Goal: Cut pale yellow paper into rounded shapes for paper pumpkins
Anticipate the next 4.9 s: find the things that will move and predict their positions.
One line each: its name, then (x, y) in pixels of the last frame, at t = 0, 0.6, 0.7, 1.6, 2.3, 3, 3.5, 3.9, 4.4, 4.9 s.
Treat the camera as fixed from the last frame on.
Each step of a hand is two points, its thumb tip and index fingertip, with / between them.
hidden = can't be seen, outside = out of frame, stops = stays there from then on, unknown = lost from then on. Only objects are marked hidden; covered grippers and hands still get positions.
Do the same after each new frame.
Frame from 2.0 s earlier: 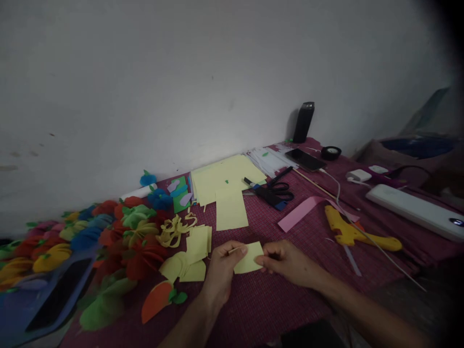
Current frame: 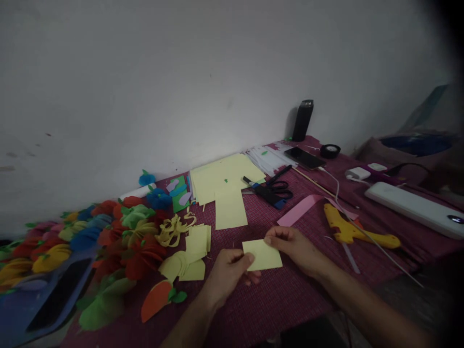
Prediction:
small folded pale yellow paper: (262, 255) (251, 258) (251, 260) (255, 273) (259, 269) (260, 263) (263, 263) (258, 274) (261, 268) (257, 264)
left hand: (253, 251)/(259, 265) (249, 250)/(252, 253) (248, 249)/(251, 258) (248, 256)/(252, 268) (254, 256)/(257, 263) (245, 252)/(247, 259) (247, 255)/(250, 260) (257, 261)/(261, 262) (247, 258)/(251, 261) (242, 255)/(245, 260)
right hand: (266, 238)/(268, 244) (260, 257)/(266, 268) (259, 261)/(265, 272) (265, 253)/(267, 260) (262, 252)/(263, 257) (266, 239)/(266, 243) (264, 248)/(267, 255) (260, 256)/(263, 264) (263, 250)/(267, 258) (269, 238)/(273, 244)

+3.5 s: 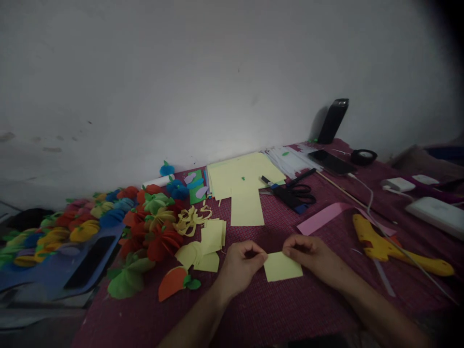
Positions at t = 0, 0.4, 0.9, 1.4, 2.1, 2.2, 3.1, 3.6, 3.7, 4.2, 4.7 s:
small folded pale yellow paper: (282, 266) (276, 276) (279, 270) (275, 265) (279, 275) (273, 272) (277, 282) (280, 272) (283, 270) (278, 280) (265, 275)
left hand: (265, 255)/(267, 261) (276, 262)/(279, 264) (265, 258)/(267, 261) (260, 254)/(262, 259) (263, 259)/(266, 264) (259, 257)/(261, 263) (273, 272)/(276, 279) (259, 260)/(262, 270) (254, 252)/(257, 262) (275, 267)/(270, 282) (261, 262)/(258, 278)
right hand: (284, 251)/(286, 258) (279, 259)/(281, 267) (282, 252)/(285, 261) (289, 241)/(293, 248) (279, 256)/(282, 267) (281, 254)/(284, 263) (277, 267)/(280, 275) (282, 259)/(284, 266) (283, 257)/(285, 264) (278, 265)/(279, 271) (291, 252)/(290, 259)

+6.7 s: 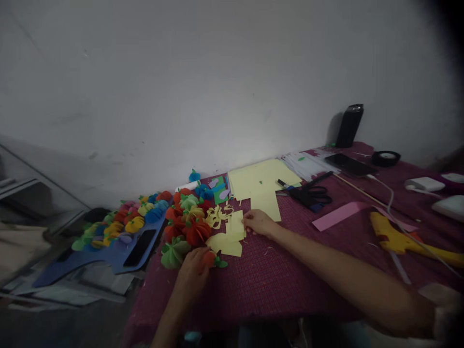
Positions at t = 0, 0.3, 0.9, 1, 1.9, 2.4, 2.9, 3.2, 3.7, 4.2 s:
flat orange paper pumpkin with green leaves: (208, 259) (208, 261) (198, 252) (198, 250) (225, 247) (244, 248) (246, 248) (247, 249) (226, 252) (210, 268)
left hand: (207, 264)/(213, 250) (205, 271)/(212, 253) (198, 260)/(204, 250) (197, 261)/(203, 250) (219, 252)/(223, 245) (239, 252)/(241, 241) (243, 254)/(243, 243) (246, 257)/(246, 243) (214, 269)/(225, 246) (200, 283)/(211, 258)
right hand: (243, 222)/(244, 225) (252, 229)/(252, 232) (270, 222)/(268, 223) (270, 222)/(268, 223) (256, 239)/(250, 237) (254, 247)/(255, 253) (254, 245)/(256, 252) (255, 245)/(253, 252) (264, 228)/(259, 230) (270, 223)/(269, 218)

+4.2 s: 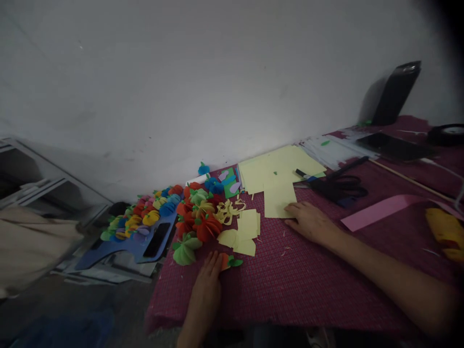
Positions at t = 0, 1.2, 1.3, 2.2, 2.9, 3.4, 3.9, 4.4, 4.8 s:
larger pale yellow paper rectangle: (280, 198) (281, 204) (274, 214) (285, 217) (302, 227) (304, 229) (304, 229) (301, 220) (300, 220)
left hand: (212, 281)/(223, 256) (270, 216)/(285, 214) (266, 214)/(284, 213) (271, 215)/(280, 214) (290, 227)/(299, 227) (288, 225)/(296, 223) (275, 220)/(278, 212) (267, 216)/(271, 219) (276, 218)/(282, 225)
right hand: (287, 220)/(286, 214) (297, 217)/(300, 222) (295, 227)/(295, 231) (299, 210)/(300, 218) (307, 219)/(301, 223) (308, 219)/(300, 221) (313, 214)/(310, 217) (313, 207)/(310, 209) (309, 208)/(303, 205)

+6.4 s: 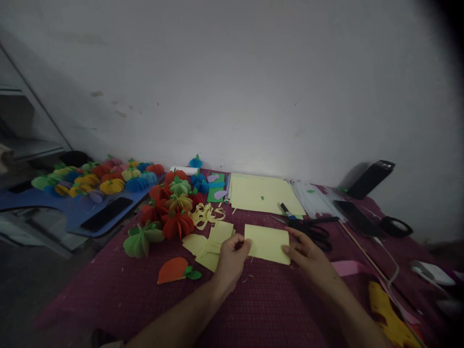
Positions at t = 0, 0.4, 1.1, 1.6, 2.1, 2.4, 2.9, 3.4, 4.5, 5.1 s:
larger pale yellow paper rectangle: (267, 244) (266, 243) (265, 244) (272, 283) (264, 291) (266, 291) (269, 285) (272, 270) (264, 286) (266, 297)
left hand: (250, 240)/(249, 249) (249, 240)/(248, 249) (249, 240)/(246, 248) (258, 250)/(260, 251) (272, 278)/(267, 280) (271, 273)/(263, 278) (267, 262)/(265, 270) (259, 254)/(259, 266) (264, 264)/(262, 276) (267, 271)/(261, 284)
right hand: (285, 245)/(284, 230) (285, 246)/(283, 232) (282, 249)/(280, 234) (290, 276)/(279, 246) (281, 282)/(271, 252) (282, 280)/(272, 251) (287, 275)/(276, 248) (290, 265)/(284, 241) (280, 277)/(272, 256) (267, 268)/(270, 278)

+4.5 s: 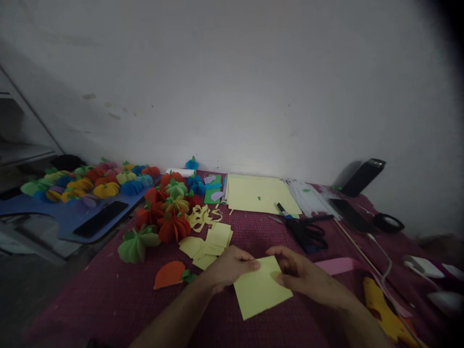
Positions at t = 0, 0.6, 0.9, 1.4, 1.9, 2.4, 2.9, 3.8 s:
larger pale yellow paper rectangle: (262, 287) (263, 298) (264, 291) (275, 261) (278, 273) (266, 302) (274, 313) (270, 310)
left hand: (261, 265)/(259, 277) (264, 272)/(259, 285) (263, 270)/(258, 281) (260, 258)/(256, 267) (259, 257)/(260, 264) (266, 271)/(263, 283) (269, 280)/(263, 294) (262, 278)/(257, 290)
right hand: (277, 277)/(269, 257) (264, 269)/(267, 278) (270, 260)/(275, 273) (288, 241)/(287, 254) (284, 248)/(285, 259) (271, 265)/(271, 275) (271, 278)/(268, 284) (269, 278)/(267, 282)

